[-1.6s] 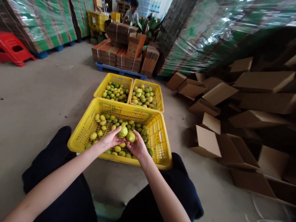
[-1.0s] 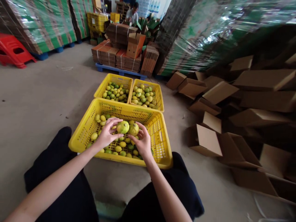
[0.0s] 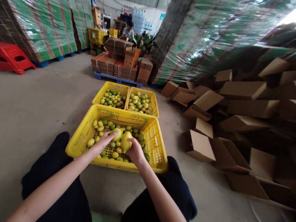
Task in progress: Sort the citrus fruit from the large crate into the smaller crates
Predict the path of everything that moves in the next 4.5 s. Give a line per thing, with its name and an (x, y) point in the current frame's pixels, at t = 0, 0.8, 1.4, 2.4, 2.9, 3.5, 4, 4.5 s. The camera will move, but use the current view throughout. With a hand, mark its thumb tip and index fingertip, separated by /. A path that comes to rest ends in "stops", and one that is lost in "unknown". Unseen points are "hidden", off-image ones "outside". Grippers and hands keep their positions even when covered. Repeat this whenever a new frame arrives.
round light-green lemon: (116, 134) (115, 135) (116, 139) (115, 117) hidden hidden hidden hidden
elongated yellow lemon: (126, 142) (125, 144) (132, 144) (146, 179) (124, 205) (152, 106) hidden hidden
left hand: (121, 132)/(120, 134) (114, 131)/(118, 130) (115, 133)/(117, 131) (108, 97)/(108, 100) (106, 152)/(105, 150) (103, 148)/(103, 152) (101, 153)/(101, 155) (108, 144)/(107, 144)
right hand: (127, 137)/(125, 136) (128, 140)/(126, 135) (141, 138)/(135, 134) (146, 169)/(142, 162) (124, 203)/(119, 197) (163, 116)/(158, 116) (137, 162)/(135, 162) (146, 171)/(144, 165)

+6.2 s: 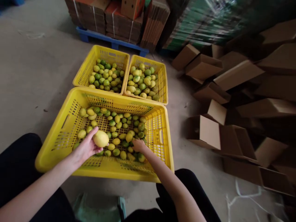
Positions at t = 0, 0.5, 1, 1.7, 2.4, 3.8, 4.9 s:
pale yellow lemon: (101, 139) (99, 141) (99, 140) (107, 166) (108, 158) (111, 165) (129, 176)
large green lemon: hidden hidden (128, 132) (139, 171) (130, 169) (128, 163) (111, 161)
left hand: (94, 127)/(107, 138) (95, 132)/(106, 136) (95, 125)/(108, 137) (113, 189)/(109, 154) (104, 174)/(108, 149) (113, 175)/(117, 150) (117, 177)/(118, 152)
right hand: (129, 144)/(131, 144) (134, 137)/(131, 133) (125, 132)/(128, 132) (131, 186)/(143, 157) (128, 182)/(137, 158) (121, 173)/(129, 146) (138, 174)/(120, 156)

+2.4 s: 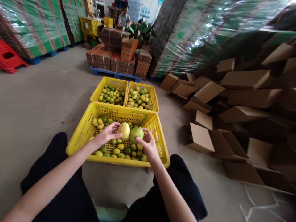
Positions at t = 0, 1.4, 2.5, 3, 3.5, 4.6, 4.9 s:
pale yellow lemon: (124, 130) (125, 137) (136, 140) (133, 135) (133, 133) (130, 140) (130, 139)
large green lemon: (136, 134) (135, 136) (124, 137) (117, 129) (121, 130) (114, 136) (114, 135)
left hand: (123, 135)/(123, 128) (128, 138)/(127, 131) (129, 143)/(128, 134) (121, 133)/(119, 122) (125, 138)/(125, 125) (113, 127)/(118, 123) (112, 127)/(116, 125)
right hand: (136, 138)/(140, 131) (132, 138)/(135, 129) (141, 137)/(130, 131) (127, 137)/(134, 131) (126, 137)/(135, 129) (136, 128)/(131, 130) (134, 130)/(130, 130)

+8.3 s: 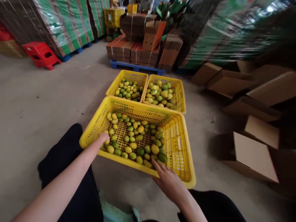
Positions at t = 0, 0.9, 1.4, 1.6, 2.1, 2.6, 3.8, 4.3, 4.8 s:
large round yellow lemon: hidden hidden (160, 159) (160, 161) (161, 161) (158, 142) (148, 137) (151, 138) (153, 139)
small yellow-green lemon: hidden hidden hidden hidden (110, 126) (125, 114) (135, 131) stops
right hand: (155, 175)/(151, 161) (156, 178)/(152, 155) (153, 160)/(158, 145) (156, 162)/(159, 150) (158, 163)/(158, 151) (153, 142)/(154, 135) (151, 131)/(142, 135) (145, 137)/(150, 134) (143, 144)/(158, 131)

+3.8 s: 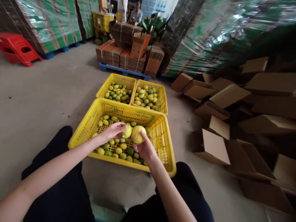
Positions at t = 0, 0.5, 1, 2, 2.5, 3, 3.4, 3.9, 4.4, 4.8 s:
large round yellow lemon: (138, 134) (141, 135) (143, 136) (126, 143) (139, 136) (137, 136) (141, 134) (138, 136) (140, 138) (138, 142)
small yellow-green lemon: (126, 130) (126, 128) (128, 130) (114, 130) (116, 133) (120, 130) (124, 132) (124, 133) (126, 135) (127, 133)
left hand: (129, 127)/(128, 127) (129, 133)/(127, 124) (127, 134)/(127, 123) (116, 123)/(120, 124) (116, 128)/(121, 128) (116, 124)/(126, 129) (127, 136)/(128, 122) (126, 142)/(127, 131) (126, 145)/(127, 131) (126, 136)/(129, 126)
right hand: (141, 129)/(133, 134) (136, 135)/(140, 132) (134, 140)/(146, 129) (134, 141)/(127, 139) (145, 133)/(138, 133) (142, 130)/(134, 132) (138, 137)/(144, 128) (135, 143)/(137, 133) (134, 145)/(140, 134) (135, 144)/(143, 135)

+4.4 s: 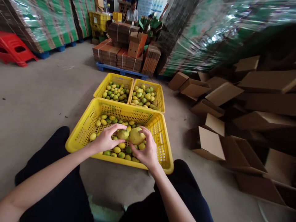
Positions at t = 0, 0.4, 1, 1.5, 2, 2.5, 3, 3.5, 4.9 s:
large round yellow lemon: (137, 136) (135, 140) (140, 143) (140, 136) (146, 131) (137, 132) (135, 137) (133, 134) (138, 139)
small yellow-green lemon: (123, 134) (125, 132) (116, 130) (120, 131) (122, 125) (124, 126) (120, 131) (121, 128) (115, 131)
left hand: (123, 143)/(125, 130) (123, 134)/(126, 124) (116, 122)/(123, 128) (117, 126)/(125, 128) (125, 134)/(122, 121) (122, 129)/(122, 121) (122, 128)/(123, 127) (124, 136)/(125, 125) (120, 124)/(121, 127)
right hand: (131, 143)/(137, 132) (133, 142)/(141, 133) (144, 132)/(138, 134) (145, 129)/(139, 131) (139, 136)/(147, 124) (135, 137)/(141, 125) (136, 133)/(133, 130) (127, 138)/(135, 127) (142, 132)/(134, 131)

